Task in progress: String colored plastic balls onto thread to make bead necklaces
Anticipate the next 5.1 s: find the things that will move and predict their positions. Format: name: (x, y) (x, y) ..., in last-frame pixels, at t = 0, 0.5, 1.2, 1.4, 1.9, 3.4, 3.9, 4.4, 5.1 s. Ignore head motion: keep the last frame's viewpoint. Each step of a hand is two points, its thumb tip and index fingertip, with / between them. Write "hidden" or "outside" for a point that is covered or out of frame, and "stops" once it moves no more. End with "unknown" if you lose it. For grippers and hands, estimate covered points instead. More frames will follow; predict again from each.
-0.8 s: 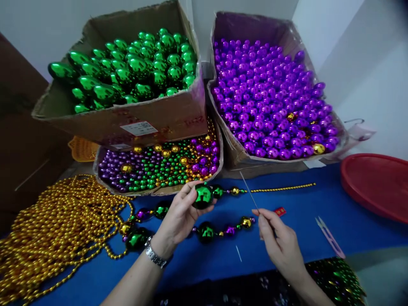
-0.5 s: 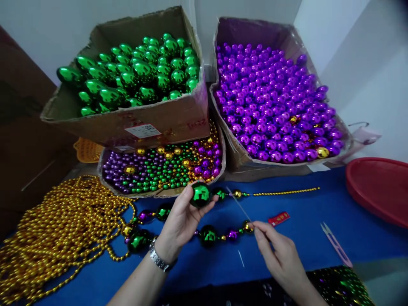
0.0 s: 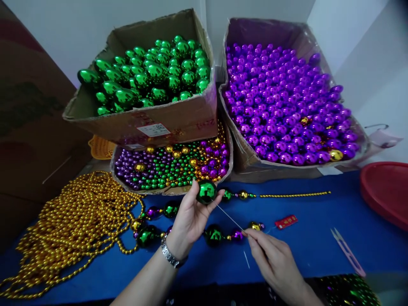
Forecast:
large shiny green ball: (207, 192) (204, 191) (211, 198) (217, 202) (228, 211) (243, 210) (239, 211) (250, 211) (248, 211)
long threading needle: (230, 218) (229, 216) (232, 218) (233, 219) (238, 221) (231, 197) (229, 198) (237, 197) (236, 195)
left hand: (198, 181)/(206, 184) (196, 184)/(204, 185) (213, 196)/(207, 186) (222, 203)/(214, 191) (229, 210)/(221, 193) (157, 163)/(159, 163) (203, 174)/(207, 175) (213, 169)/(215, 171) (220, 166)/(224, 168)
right hand: (252, 242)/(243, 234) (254, 244)/(244, 235) (252, 241)/(242, 231) (249, 237)/(239, 230) (248, 232)/(239, 226) (256, 228)/(249, 225) (254, 229)/(248, 225) (266, 228)/(258, 232) (266, 230)/(257, 232)

